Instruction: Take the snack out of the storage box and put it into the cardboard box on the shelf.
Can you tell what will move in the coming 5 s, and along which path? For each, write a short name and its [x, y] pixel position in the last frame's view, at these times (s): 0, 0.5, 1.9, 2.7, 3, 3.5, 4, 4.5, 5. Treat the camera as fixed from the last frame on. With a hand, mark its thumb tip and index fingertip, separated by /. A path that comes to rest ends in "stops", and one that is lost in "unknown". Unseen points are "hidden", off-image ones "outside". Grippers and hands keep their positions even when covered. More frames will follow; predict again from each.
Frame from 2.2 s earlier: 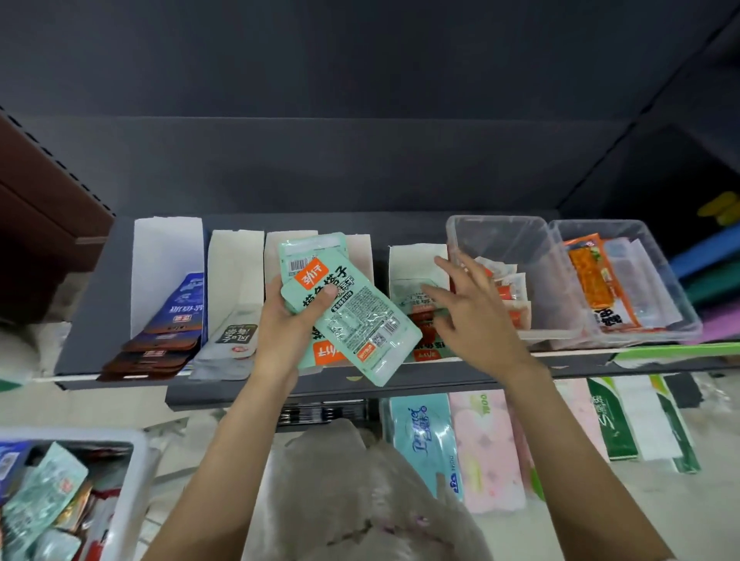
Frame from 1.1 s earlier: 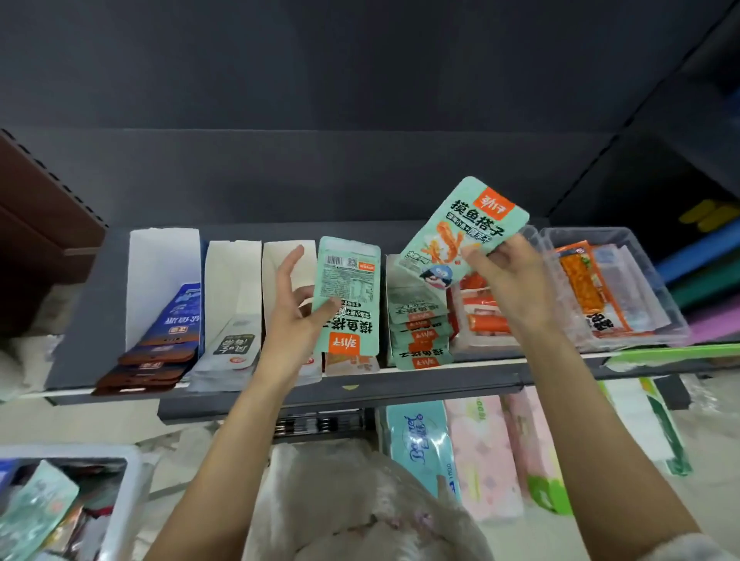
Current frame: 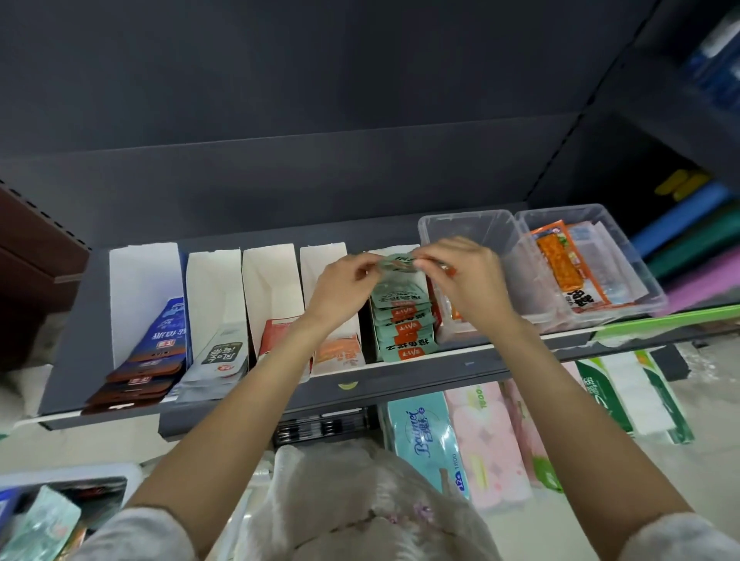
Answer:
mint green snack packet: [399, 268] [394, 290] hidden hidden hidden hidden hidden hidden hidden
mint green snack packet: [42, 526] [42, 526] outside outside outside outside outside outside [176, 465]
orange and white snack packet: hidden hidden outside outside outside outside outside outside [163, 487]
orange and white snack packet: hidden hidden hidden [0, 544] [0, 544] [11, 529] outside [103, 522] [345, 417]
left hand: [376, 266]/[386, 260] [365, 289]/[371, 274] outside outside outside outside outside outside [144, 462]/[155, 438]
right hand: [417, 259]/[414, 253] [419, 292]/[398, 268] [20, 552]/[69, 512] [57, 547]/[58, 524] [63, 546]/[66, 526] [65, 534]/[66, 523] outside [93, 485]/[99, 474] [354, 417]/[341, 402]

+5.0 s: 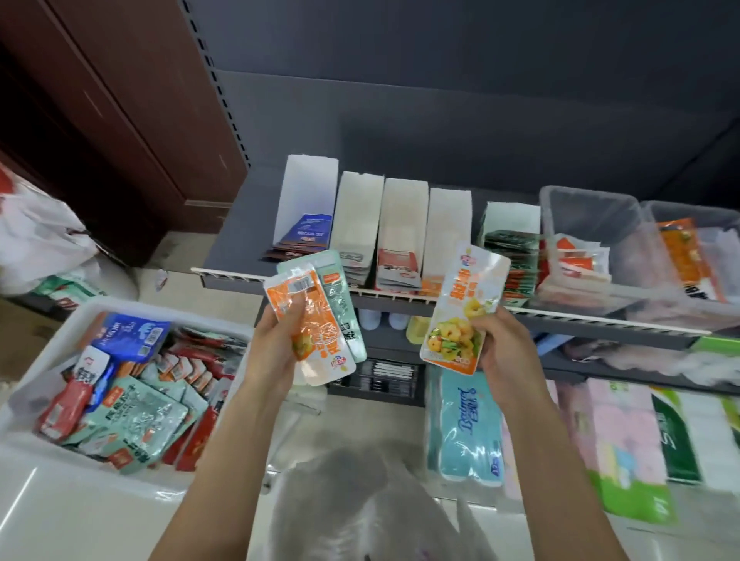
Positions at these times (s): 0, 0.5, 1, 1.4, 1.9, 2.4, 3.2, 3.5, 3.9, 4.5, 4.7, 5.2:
mint green snack packet: [335, 301] [388, 235] [393, 221] [395, 218] [406, 228] [394, 219] [477, 199] [585, 192] [508, 230] [518, 225] [518, 225] hidden
orange and white snack packet: [310, 324] [365, 253] [370, 238] [400, 233] [483, 196] [462, 231] [451, 268] stops
orange and white snack packet: [465, 309] [505, 215] [449, 267] [456, 254] [456, 254] [456, 254] hidden hidden hidden hidden hidden hidden
left hand: [303, 301]/[309, 290] [356, 235]/[359, 222] [358, 217]/[359, 211] [394, 211]/[384, 207] [393, 199]/[394, 205] [381, 199]/[382, 195] [460, 174]/[470, 182] [502, 229]/[505, 211] [504, 226]/[506, 225] [370, 219]/[375, 223] [248, 321]/[260, 318] [114, 431]/[89, 415]
right hand: [467, 315]/[462, 299] [499, 214]/[509, 199] [457, 256]/[449, 254] [464, 230]/[455, 204] [501, 195]/[481, 182] [483, 217]/[473, 212] [503, 230]/[495, 201] [623, 191]/[620, 191] [518, 216]/[511, 226] [454, 239]/[437, 233] [330, 323]/[316, 323] [160, 404]/[165, 378]

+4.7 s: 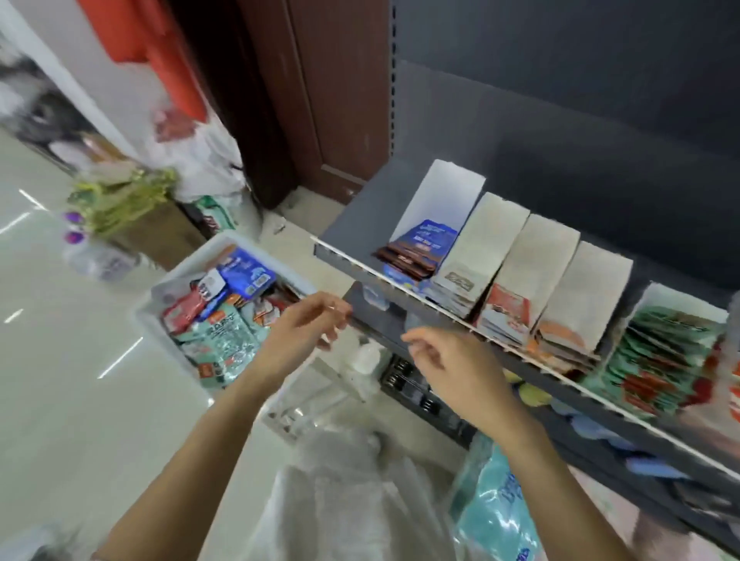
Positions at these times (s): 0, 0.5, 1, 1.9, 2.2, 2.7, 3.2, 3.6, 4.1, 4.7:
mint green snack packet: [229, 339] [229, 339] [246, 319] [250, 282] [317, 302] [490, 335] [526, 321] [572, 315] [716, 325] outside
mint green snack packet: hidden [242, 326] [211, 326] [221, 271] [301, 272] [465, 341] [491, 276] [523, 278] [540, 270] [588, 250]
left hand: [339, 312]/[351, 315] [204, 347]/[192, 325] [209, 332]/[192, 309] [241, 286]/[235, 244] [307, 299]/[307, 233] [457, 370]/[472, 311] [513, 321]/[520, 301] [543, 272]/[550, 258] [544, 243]/[545, 233] [586, 225]/[590, 213]
right hand: [413, 345]/[399, 338] [243, 343]/[253, 321] [245, 340]/[263, 322] [262, 279]/[293, 268] [322, 281]/[324, 268] [473, 314]/[473, 317] [543, 295]/[559, 273] [585, 289]/[608, 274] outside outside

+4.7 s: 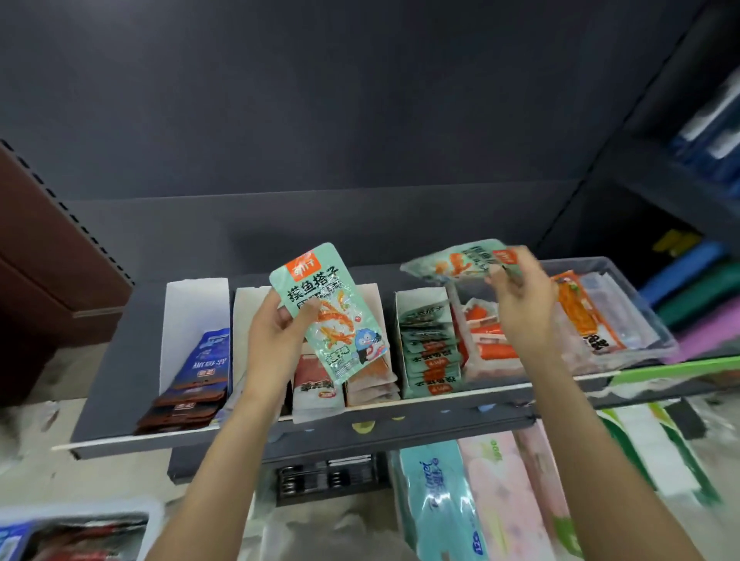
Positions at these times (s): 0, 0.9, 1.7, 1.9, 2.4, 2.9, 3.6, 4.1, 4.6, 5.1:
mint green snack packet: [460, 261] [431, 316] hidden hidden hidden hidden hidden hidden hidden hidden
mint green snack packet: [330, 312] [426, 304] hidden hidden hidden hidden hidden hidden hidden hidden
mint green snack packet: outside outside outside outside outside outside outside outside [304, 468] [499, 298]
mint green snack packet: outside outside outside outside outside outside outside outside [147, 492] [353, 321]
left hand: [314, 296]/[309, 286] [417, 306]/[421, 282] outside outside outside outside outside outside [145, 502]/[146, 459] [338, 351]/[327, 321]
right hand: [494, 264]/[490, 257] [454, 326]/[448, 318] outside outside outside outside outside/[25, 558] outside/[9, 536] [297, 459]/[313, 417] [517, 315]/[525, 301]

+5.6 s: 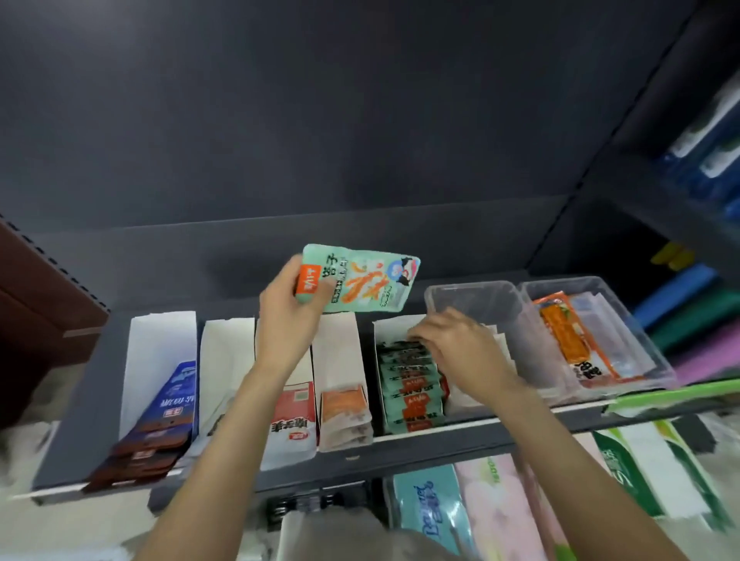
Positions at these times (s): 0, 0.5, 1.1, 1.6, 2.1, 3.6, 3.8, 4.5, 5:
mint green snack packet: [358, 279] [425, 298] [404, 328] [404, 328] hidden hidden hidden hidden hidden
left hand: [329, 275]/[330, 262] [428, 287]/[438, 278] [382, 310]/[397, 312] [356, 360]/[364, 348] outside outside outside outside outside
right hand: [433, 346]/[411, 339] [435, 331]/[427, 327] [425, 339]/[423, 337] [408, 356]/[393, 340] outside outside outside outside outside/[74, 543]

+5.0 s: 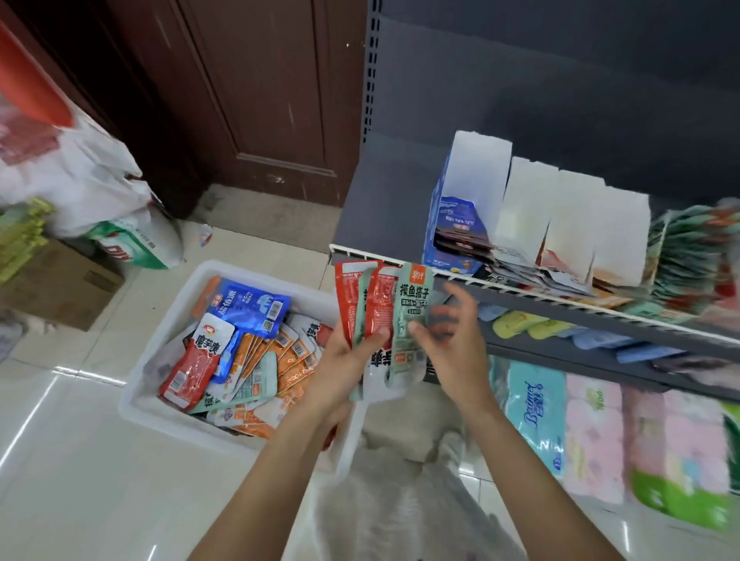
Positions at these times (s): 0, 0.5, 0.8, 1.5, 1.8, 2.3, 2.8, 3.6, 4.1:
mint green snack packet: [410, 324] [659, 305] outside outside outside outside stops
red and white snack packet: [380, 326] [538, 300] [613, 296] [667, 220] [660, 217] [674, 215] [720, 193] [626, 247] hidden
mint green snack packet: [362, 310] [503, 279] [578, 278] [638, 185] [630, 185] [638, 188] [572, 211] [578, 225] [661, 242]
red and white snack packet: [348, 303] [504, 270] [586, 268] [645, 165] [634, 165] [642, 169] [567, 172] [567, 196] [639, 213]
left hand: [390, 333]/[387, 308] [541, 302]/[521, 275] [613, 299]/[595, 276] [675, 218]/[651, 186] [666, 215]/[645, 188] [673, 213]/[662, 190] [579, 194]/[563, 184] [582, 206]/[554, 194] [648, 220]/[609, 202]
right hand: [407, 320]/[435, 285] [661, 286]/[656, 278] outside outside outside [702, 246]/[733, 180] outside [611, 260]/[617, 203] [692, 227]/[675, 209]

